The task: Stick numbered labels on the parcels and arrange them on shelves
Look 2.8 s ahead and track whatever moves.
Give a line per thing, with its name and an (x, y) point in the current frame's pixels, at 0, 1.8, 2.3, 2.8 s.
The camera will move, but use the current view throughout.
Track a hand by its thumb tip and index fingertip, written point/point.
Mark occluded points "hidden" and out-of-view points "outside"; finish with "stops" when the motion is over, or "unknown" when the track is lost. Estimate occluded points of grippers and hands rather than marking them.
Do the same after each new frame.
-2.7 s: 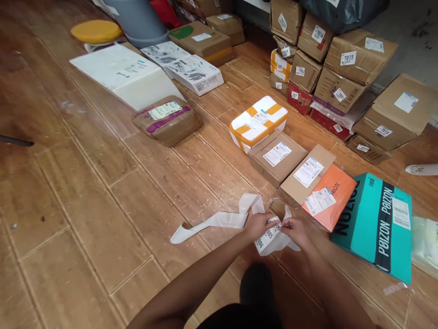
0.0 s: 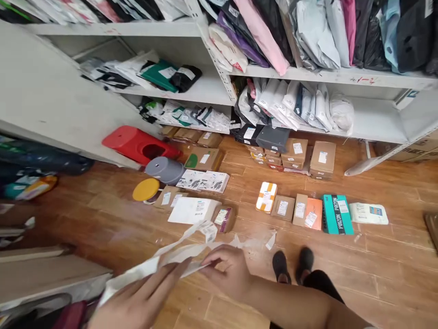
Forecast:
long strip of numbered labels: (174, 260) (262, 234) (252, 241) (255, 237)
right hand: (196, 271)/(198, 269) (268, 224)/(270, 223) (282, 219)/(284, 221) (277, 219)/(278, 221)

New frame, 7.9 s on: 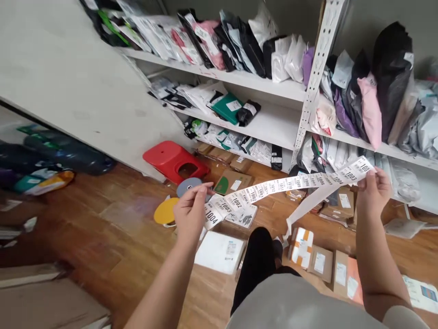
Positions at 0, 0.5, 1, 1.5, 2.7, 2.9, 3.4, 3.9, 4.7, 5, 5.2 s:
long strip of numbered labels: (287, 185) (295, 166) (291, 129) (282, 88) (243, 52) (239, 48) (229, 50) (226, 54) (232, 68) stops
pale blue plastic parcel: (236, 46) (236, 46) (236, 46) (236, 46) (236, 46) (228, 47) (216, 20) stops
large black plastic parcel (1001): (250, 49) (250, 49) (250, 49) (250, 49) (250, 49) (250, 49) (236, 43) (233, 32) (230, 31) stops
puffy white plastic parcel (1003): (263, 26) (263, 26) (263, 26) (263, 26) (263, 26) (263, 26) (263, 26) (251, 35) (252, 37) (254, 40) (254, 40)
number label 1001: (363, 167) (339, 137) (313, 111) (286, 83) (249, 44) (244, 39) (236, 39) (228, 44) (232, 60) stops
number label 1003: (349, 175) (332, 146) hidden hidden hidden hidden (233, 45) (227, 50) (232, 67) stops
number label 1004: (309, 227) (323, 153) hidden hidden hidden hidden (230, 48) (226, 54) (231, 71) stops
left hand: (204, 187)/(211, 186) (250, 155)/(252, 160) (253, 135)/(253, 141) (275, 89)/(281, 88) (213, 16)/(218, 29) (222, 32)/(225, 28) (235, 26)/(234, 27) (242, 32)/(255, 26) (249, 34)/(257, 29) (254, 40)/(259, 35) (255, 42)/(260, 37)
right hand: (369, 172)/(371, 170) (343, 135)/(347, 138) unknown

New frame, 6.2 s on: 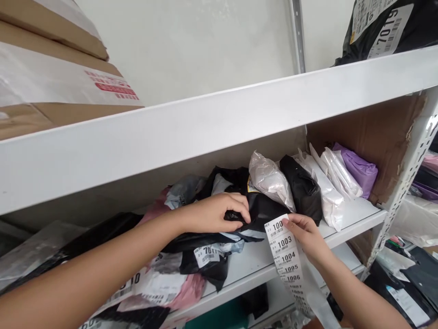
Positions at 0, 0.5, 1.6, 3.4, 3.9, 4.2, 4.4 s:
long strip of numbered labels: (289, 265) (260, 269) (285, 264) (286, 240) (288, 245) (289, 248) (301, 241)
number label 1001: (277, 227) (248, 221) (239, 213) stops
number label 1003: (283, 243) (253, 241) (276, 238) (270, 194) stops
number label 1004: (287, 259) (258, 258) (279, 254) (286, 225) (286, 227) (285, 228) (298, 213)
number label 1005: (290, 270) (261, 272) (286, 268) (287, 243) (288, 244) (288, 246) (299, 230)
number label 1006: (293, 279) (264, 286) (291, 282) hidden hidden (292, 260) (302, 245)
left hand: (243, 226)/(247, 228) (253, 224)/(246, 219) (248, 192)/(263, 169) unknown
right hand: (282, 219)/(278, 231) (252, 215)/(249, 228) (281, 243)/(280, 245) (285, 239)/(285, 229) unknown

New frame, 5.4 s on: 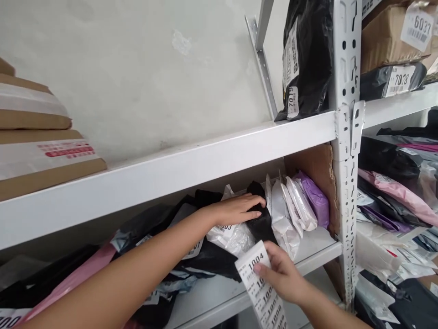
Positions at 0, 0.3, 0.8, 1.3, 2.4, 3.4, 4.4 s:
long strip of numbered labels: (264, 291) (261, 273) (257, 267) (254, 264) (254, 293) (264, 282) (252, 269)
small black plastic parcel (1004): (260, 215) (252, 209) (253, 203) (252, 203) (258, 231) (252, 225) (251, 237)
number label 1004: (254, 260) (259, 239) (259, 231) (258, 224) (254, 228) stops
number label 1005: (260, 283) (263, 258) (260, 251) (259, 241) (242, 274) (258, 254) (261, 222)
number label 1006: hidden hidden hidden hidden (252, 290) (262, 273) (257, 243)
left hand: (258, 214)/(263, 212) (251, 224)/(260, 224) (264, 229)/(262, 226) (265, 220)/(255, 222) (273, 204)/(275, 198) (261, 220)/(263, 224) (262, 224)/(261, 223)
right hand: (257, 263)/(253, 262) (260, 234)/(254, 235) (264, 228)/(260, 226) (265, 222)/(256, 231) (256, 270)/(257, 279) (267, 255)/(261, 265) (261, 221)/(258, 237)

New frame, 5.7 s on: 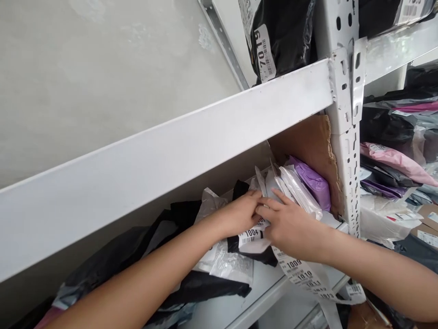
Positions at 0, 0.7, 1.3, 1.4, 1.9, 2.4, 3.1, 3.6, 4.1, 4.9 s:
long strip of numbered labels: (301, 274) (305, 268) (305, 273) (296, 270) (277, 281) (298, 281) (273, 278) (280, 287) (315, 309) (295, 275)
thin white plastic parcel (1006): (263, 186) (270, 192) (267, 189) (267, 189) (261, 185) (266, 203) (266, 195) stops
long white plastic parcel: (275, 189) (281, 190) (278, 197) (278, 196) (288, 210) (288, 210) (288, 210) (288, 210) (291, 231) (284, 198)
number label 1006: hidden hidden hidden hidden (266, 242) (275, 232) (265, 225) (260, 218) hidden hidden
left hand: (258, 213)/(265, 205) (249, 221)/(256, 221) (249, 219)/(251, 223) (249, 220)/(251, 224) (257, 201)/(262, 208) (250, 223)/(260, 233) (267, 225)/(259, 223) (260, 213)/(256, 218) (267, 218)/(289, 211) (296, 219)/(290, 216)
right hand: (270, 233)/(269, 243) (279, 233)/(281, 233) (283, 242)/(287, 250) (288, 246)/(289, 259) (271, 244)/(266, 252) (278, 242)/(276, 241) (267, 230)/(263, 236) (269, 240)/(282, 261) (297, 290)/(299, 284) (297, 225)/(293, 229)

